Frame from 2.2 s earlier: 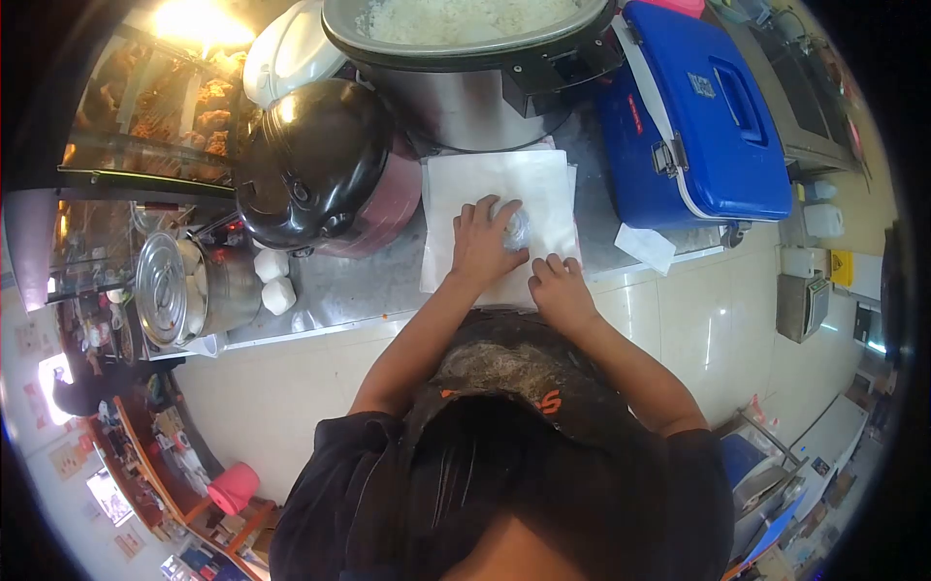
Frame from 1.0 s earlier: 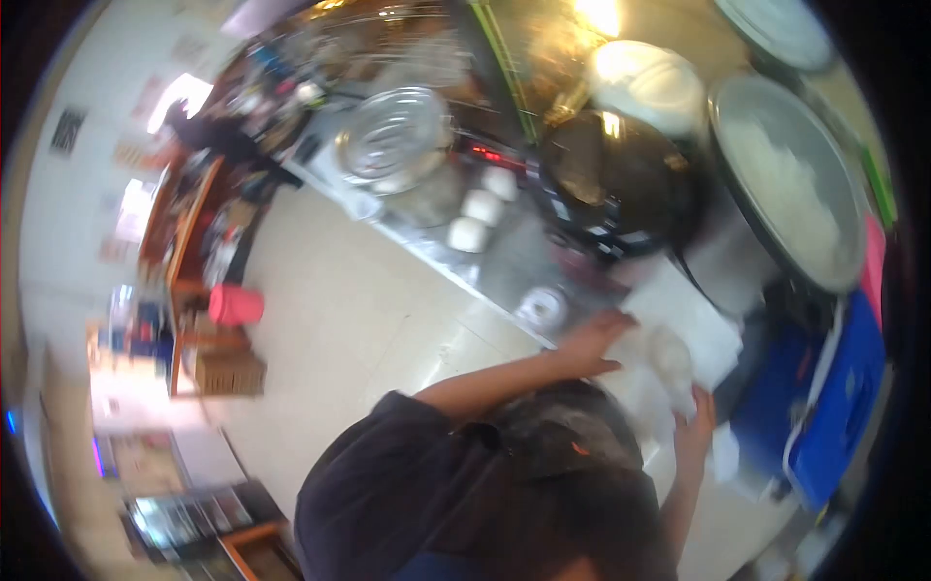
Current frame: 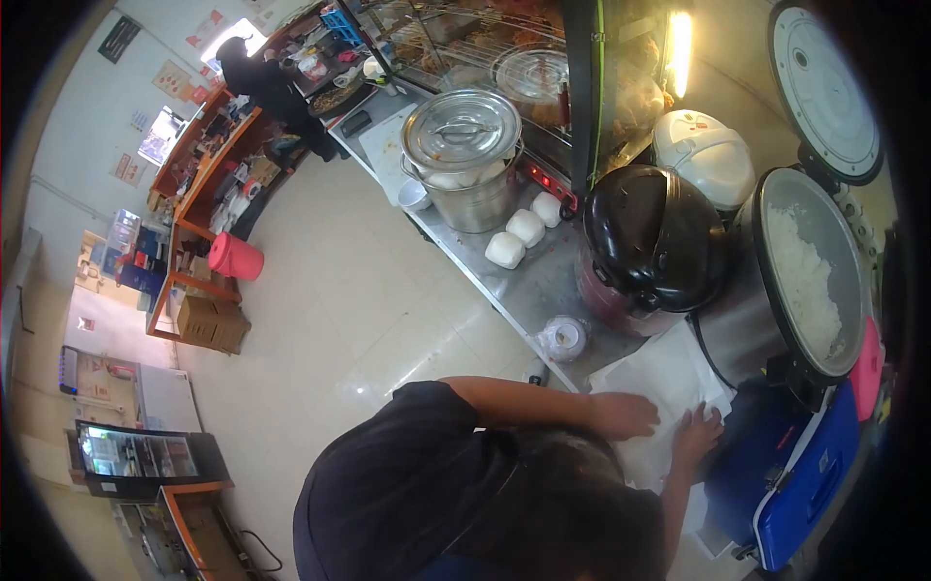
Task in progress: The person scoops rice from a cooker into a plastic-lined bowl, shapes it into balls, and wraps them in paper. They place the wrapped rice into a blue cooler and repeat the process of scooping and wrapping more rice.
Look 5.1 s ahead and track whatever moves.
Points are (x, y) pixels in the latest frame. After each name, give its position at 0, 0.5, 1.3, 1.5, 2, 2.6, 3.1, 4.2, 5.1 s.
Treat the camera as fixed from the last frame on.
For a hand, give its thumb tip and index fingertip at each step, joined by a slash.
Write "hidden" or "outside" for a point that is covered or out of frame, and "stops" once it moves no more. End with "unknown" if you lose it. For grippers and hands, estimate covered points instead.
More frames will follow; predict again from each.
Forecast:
white paper wrapper with rice portion: (658, 414) (663, 411) (664, 413) (666, 413) (652, 426) (655, 422) (651, 421) (654, 422) (574, 365)
left hand: (632, 433)/(648, 430) (628, 439)/(646, 437) (629, 442)/(650, 438) (629, 442)/(650, 439) (635, 434)/(653, 430) (631, 438)/(653, 426) (635, 407)/(643, 405) (646, 411)/(658, 396) (556, 388)/(581, 341)
right hand: (693, 416)/(701, 410) (686, 412)/(696, 398) (686, 394)/(698, 391) (688, 391)/(699, 396) (673, 432)/(665, 410) (637, 446)/(654, 419) (660, 449)/(669, 436) (649, 454)/(655, 446) (561, 382)/(598, 319)

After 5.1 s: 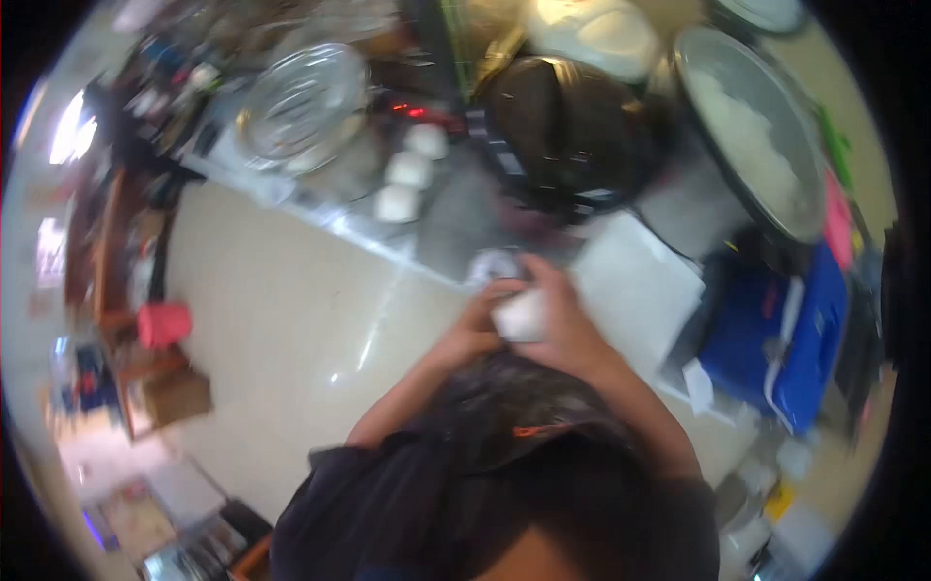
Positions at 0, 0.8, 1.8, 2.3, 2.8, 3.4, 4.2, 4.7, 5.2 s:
white paper wrapper with rice portion: (519, 315) (468, 260) (477, 260) (464, 261) (445, 266) (451, 275) (454, 282) (413, 279) (361, 221)
blue cooler's hinged lid: (807, 337) (820, 334) (846, 389) stops
white wrapping paper sheet: hidden hidden (820, 362) (823, 343) (865, 343) (681, 320) (695, 320) stops
left hand: (510, 344)/(517, 282) (447, 262)/(452, 235) (452, 258)/(462, 235) (442, 255)/(453, 237) (420, 264)/(434, 245) (428, 272)/(445, 257) (428, 273)/(442, 258) (387, 285)/(402, 272) (355, 218)/(349, 220)
right hand: (512, 339)/(528, 259) (810, 364)/(829, 351) unknown

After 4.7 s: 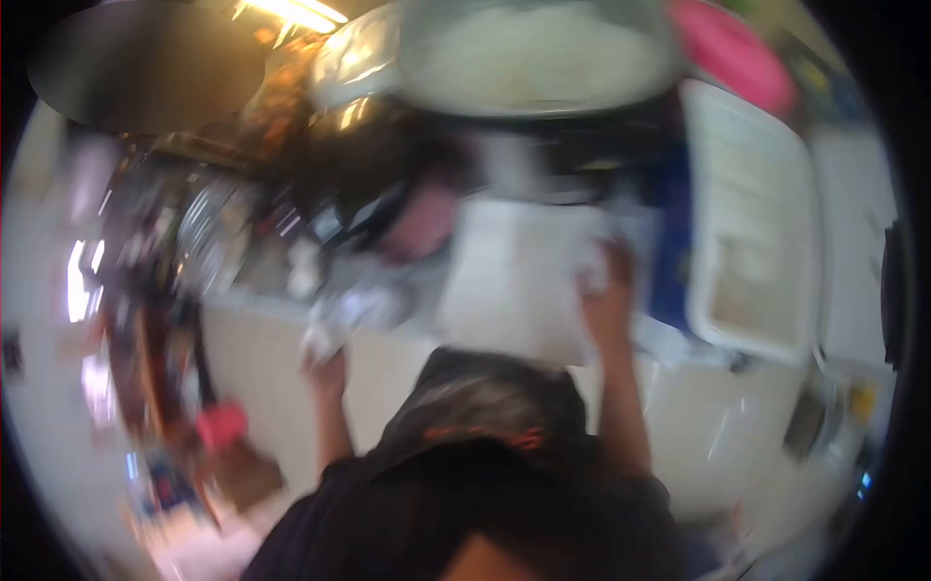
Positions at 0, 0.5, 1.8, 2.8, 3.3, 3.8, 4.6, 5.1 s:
small plastic-lined bowl: (371, 306) (371, 306) (380, 301) (367, 307) (292, 319) (356, 5) outside (326, 38)
white paper wrapper with rice portion: (321, 338) (289, 306) (285, 298) stops
white wrapping paper sheet: (604, 261) (567, 272) (589, 273) stops
white rice paddle: hidden hidden (519, 81) (476, 71) (464, 92) outside outside (499, 17)
left hand: (306, 349)/(317, 335) (282, 305)/(284, 306) (394, 317)/(376, 283) (385, 300)/(378, 276) (264, 314)/(296, 278) outside outside (273, 25)/(338, 0)
right hand: (586, 272)/(598, 245) (535, 298)/(541, 269) (563, 104)/(548, 77) (498, 73)/(477, 78) (474, 98)/(466, 105) outside outside outside/(500, 6)

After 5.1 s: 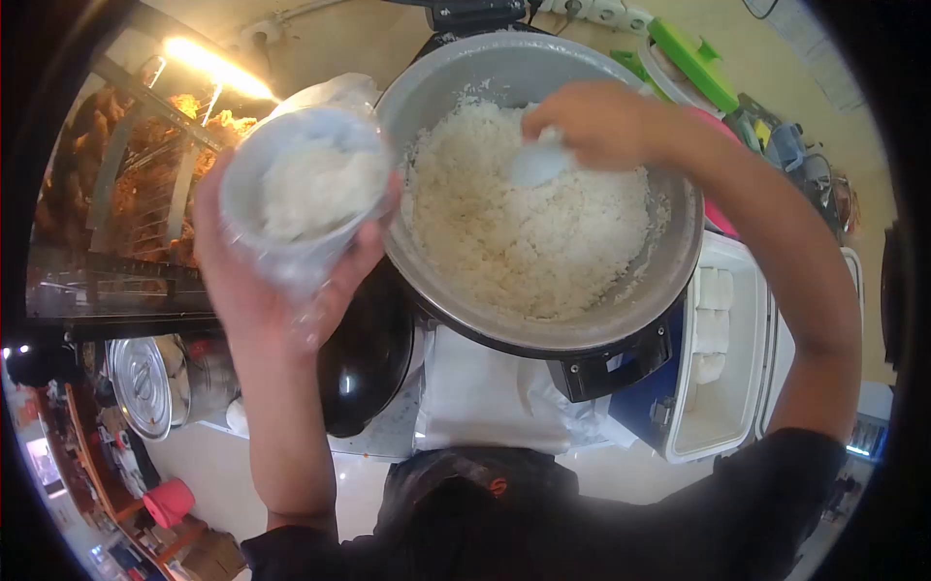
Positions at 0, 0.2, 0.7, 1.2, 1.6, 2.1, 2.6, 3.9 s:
small plastic-lined bowl: (308, 189) (255, 245) (260, 271) (460, 155) (507, 175) (530, 192) (521, 195) (441, 318)
white rice paddle: (538, 163) (502, 212) (501, 268) (635, 124) (559, 161) (596, 89) (568, 150) (460, 353)
left hand: (217, 158)/(331, 118) (181, 224)/(275, 167) (184, 252)/(263, 193) (383, 87)/(459, 85) (454, 107)/(514, 107) (473, 121)/(542, 95) (479, 115)/(545, 98) (320, 266)/(457, 204)
right hand: (576, 139)/(530, 132) (531, 208)/(496, 201) (505, 257)/(474, 258) (688, 122)/(631, 110) (626, 245)/(523, 172) (698, 176)/(596, 96) (626, 295)/(566, 191) (548, 424)/(536, 353)

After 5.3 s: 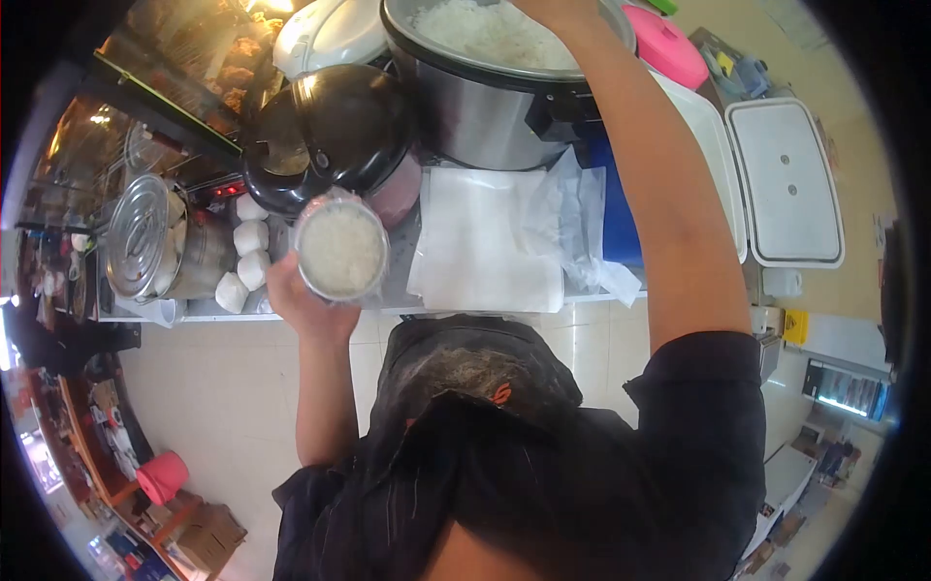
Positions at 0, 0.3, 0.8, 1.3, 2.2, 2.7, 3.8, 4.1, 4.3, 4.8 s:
small plastic-lined bowl: (342, 250) (382, 276) (376, 284) (368, 276) (400, 252) (424, 243) (494, 237) (497, 237) (493, 230) (353, 269)
white wrapping paper sheet: (560, 215) (560, 215) (561, 212) (518, 253) (496, 231) (482, 235) (501, 248) (501, 248) (501, 248) (492, 238)
left hand: (282, 256)/(324, 202) (334, 272)/(376, 232) (340, 269)/(372, 245) (322, 265)/(360, 232) (358, 234)/(404, 211) (396, 217)/(422, 205) (506, 252)/(508, 211) (507, 251)/(508, 211) (506, 246)/(502, 202) (435, 303)/(454, 271)
right hand: outside outside (552, 256)/(558, 240) (567, 230)/(548, 222) (507, 263)/(497, 234) (490, 260)/(482, 237) (541, 262)/(557, 239) (543, 264)/(556, 241) (547, 260)/(557, 241) (574, 266)/(552, 250)

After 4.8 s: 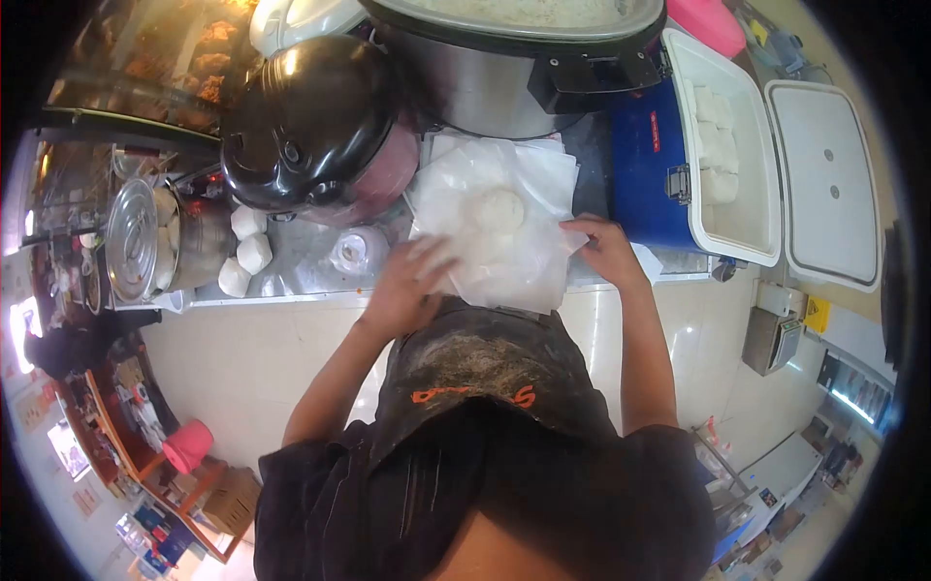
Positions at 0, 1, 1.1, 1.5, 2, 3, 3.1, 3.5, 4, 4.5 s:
white wrapping paper sheet: (492, 225) (483, 219) (482, 220) (475, 227) (462, 232) (471, 260) (477, 254) (482, 249) (484, 239) (487, 238)
left hand: (433, 291)/(451, 259) (416, 230)/(413, 235) (413, 234)/(411, 233) (479, 289)/(498, 266) (486, 282)/(499, 253) (451, 275)/(457, 256) (470, 272)/(469, 246) (462, 269)/(462, 246) (459, 228)/(456, 208) (465, 257)/(468, 248)
right hand: (589, 250)/(565, 231) (542, 231)/(553, 237) (541, 232)/(554, 235) (499, 188)/(501, 171) (497, 200)/(495, 196) (506, 277)/(495, 246) (513, 276)/(505, 244) (525, 273)/(518, 242) (521, 228)/(520, 202) (517, 252)/(515, 239)

